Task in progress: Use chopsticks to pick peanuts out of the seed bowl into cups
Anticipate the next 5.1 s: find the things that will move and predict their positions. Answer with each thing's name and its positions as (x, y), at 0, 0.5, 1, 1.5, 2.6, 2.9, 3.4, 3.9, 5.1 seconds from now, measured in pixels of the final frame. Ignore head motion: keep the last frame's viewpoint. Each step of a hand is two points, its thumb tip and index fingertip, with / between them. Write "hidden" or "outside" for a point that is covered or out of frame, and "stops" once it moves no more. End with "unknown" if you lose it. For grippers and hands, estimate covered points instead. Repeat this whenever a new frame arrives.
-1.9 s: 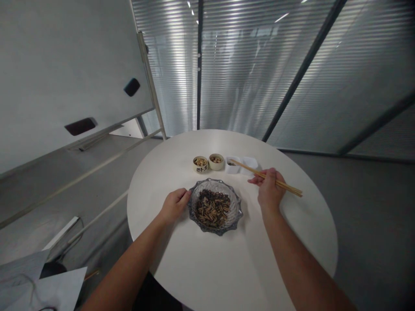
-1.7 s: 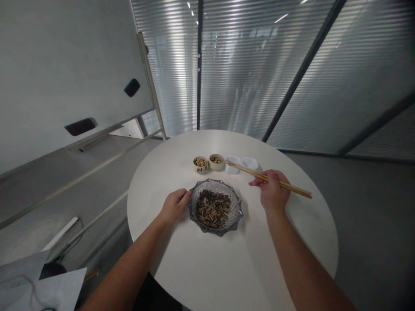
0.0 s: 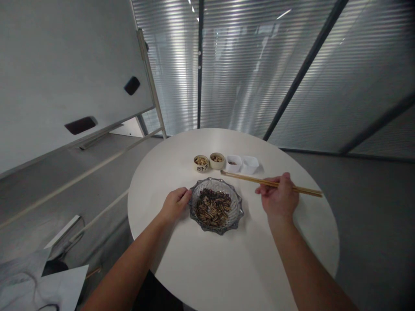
pair of wooden chopsticks: (271, 183) (273, 176) (271, 183) (258, 196) (261, 189) (283, 180) (273, 177) (255, 196) (250, 199)
right hand: (288, 172)/(273, 183) (283, 166)/(271, 172) (278, 172)/(265, 180) (259, 184)/(252, 195) (267, 175)/(260, 185) (295, 168)/(281, 177) (283, 167)/(272, 173) (254, 182)/(248, 194) (244, 189)/(241, 199)

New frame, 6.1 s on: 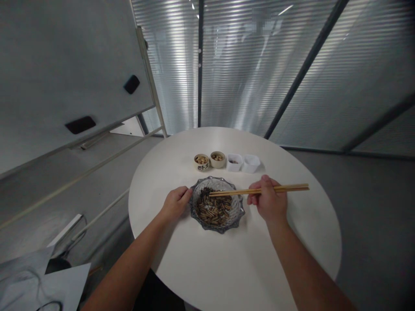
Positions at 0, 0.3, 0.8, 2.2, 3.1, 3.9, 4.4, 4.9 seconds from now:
pair of wooden chopsticks: (259, 191) (261, 191) (253, 196) (274, 176) (256, 201) (257, 198) (259, 195) (261, 195)
right hand: (263, 175)/(255, 189) (260, 178)/(256, 189) (248, 184)/(245, 196) (283, 164)/(271, 171) (251, 193)/(248, 201) (256, 182)/(253, 197) (259, 180)/(254, 193) (260, 179)/(254, 193)

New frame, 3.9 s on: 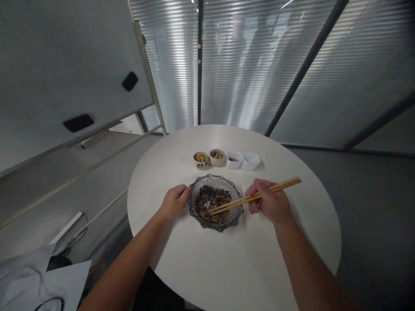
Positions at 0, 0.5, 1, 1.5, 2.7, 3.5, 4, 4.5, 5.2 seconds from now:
pair of wooden chopsticks: (256, 196) (258, 194) (260, 193) (256, 195) (253, 195) (247, 195) (250, 193) (277, 173) (255, 192)
right hand: (255, 180)/(252, 195) (258, 178)/(253, 192) (260, 177)/(253, 191) (255, 180)/(250, 194) (252, 183)/(246, 195) (242, 184)/(242, 195) (247, 179)/(244, 192) (281, 161)/(270, 169) (252, 183)/(246, 190)

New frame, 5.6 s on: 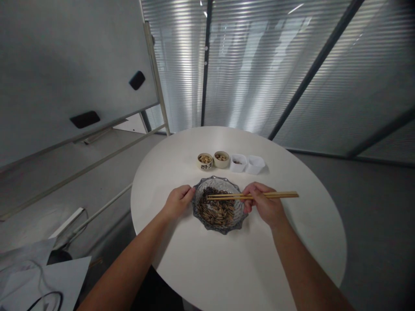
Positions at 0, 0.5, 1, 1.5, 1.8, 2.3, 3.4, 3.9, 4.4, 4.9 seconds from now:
pair of wooden chopsticks: (253, 196) (247, 197) (265, 190) (284, 177) (284, 178) (275, 185) (263, 201) (277, 187) (291, 177) (284, 178)
right hand: (248, 186)/(244, 196) (241, 185)/(237, 196) (267, 175)/(258, 186) (290, 165)/(278, 173) (288, 166)/(280, 173) (277, 178)/(271, 182) (259, 186)/(257, 199) (288, 175)/(281, 185) (303, 167)/(288, 175) (287, 171)/(281, 175)

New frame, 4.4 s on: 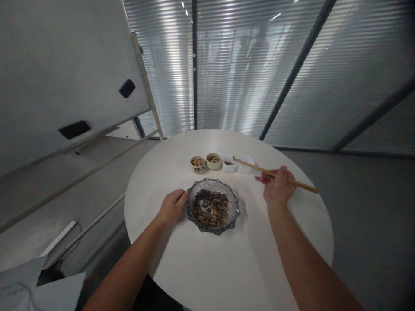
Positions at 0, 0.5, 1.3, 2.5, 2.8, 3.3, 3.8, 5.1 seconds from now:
pair of wooden chopsticks: (276, 175) (269, 176) (254, 195) (257, 185) (272, 179) (267, 176) (250, 198) (242, 198)
right hand: (285, 164)/(273, 172) (270, 169)/(267, 173) (251, 187)/(249, 193) (262, 173)/(258, 183) (284, 168)/(272, 177) (266, 166)/(262, 172) (251, 188)/(246, 197) (239, 187)/(238, 197)

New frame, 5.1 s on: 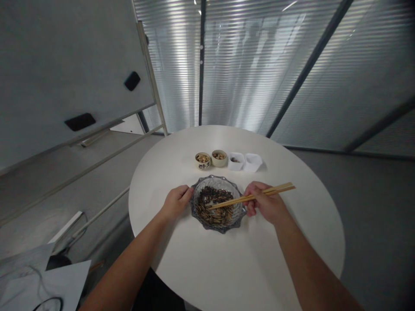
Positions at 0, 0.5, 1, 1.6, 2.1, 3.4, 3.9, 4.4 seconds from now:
pair of wooden chopsticks: (251, 197) (250, 196) (245, 193) (256, 186) (281, 174) (251, 199) stops
right hand: (248, 186)/(246, 196) (246, 185)/(244, 196) (242, 182)/(240, 192) (261, 173)/(256, 185) (288, 162)/(277, 170) (248, 187)/(246, 199) (244, 189)/(243, 200) (247, 182)/(245, 196)

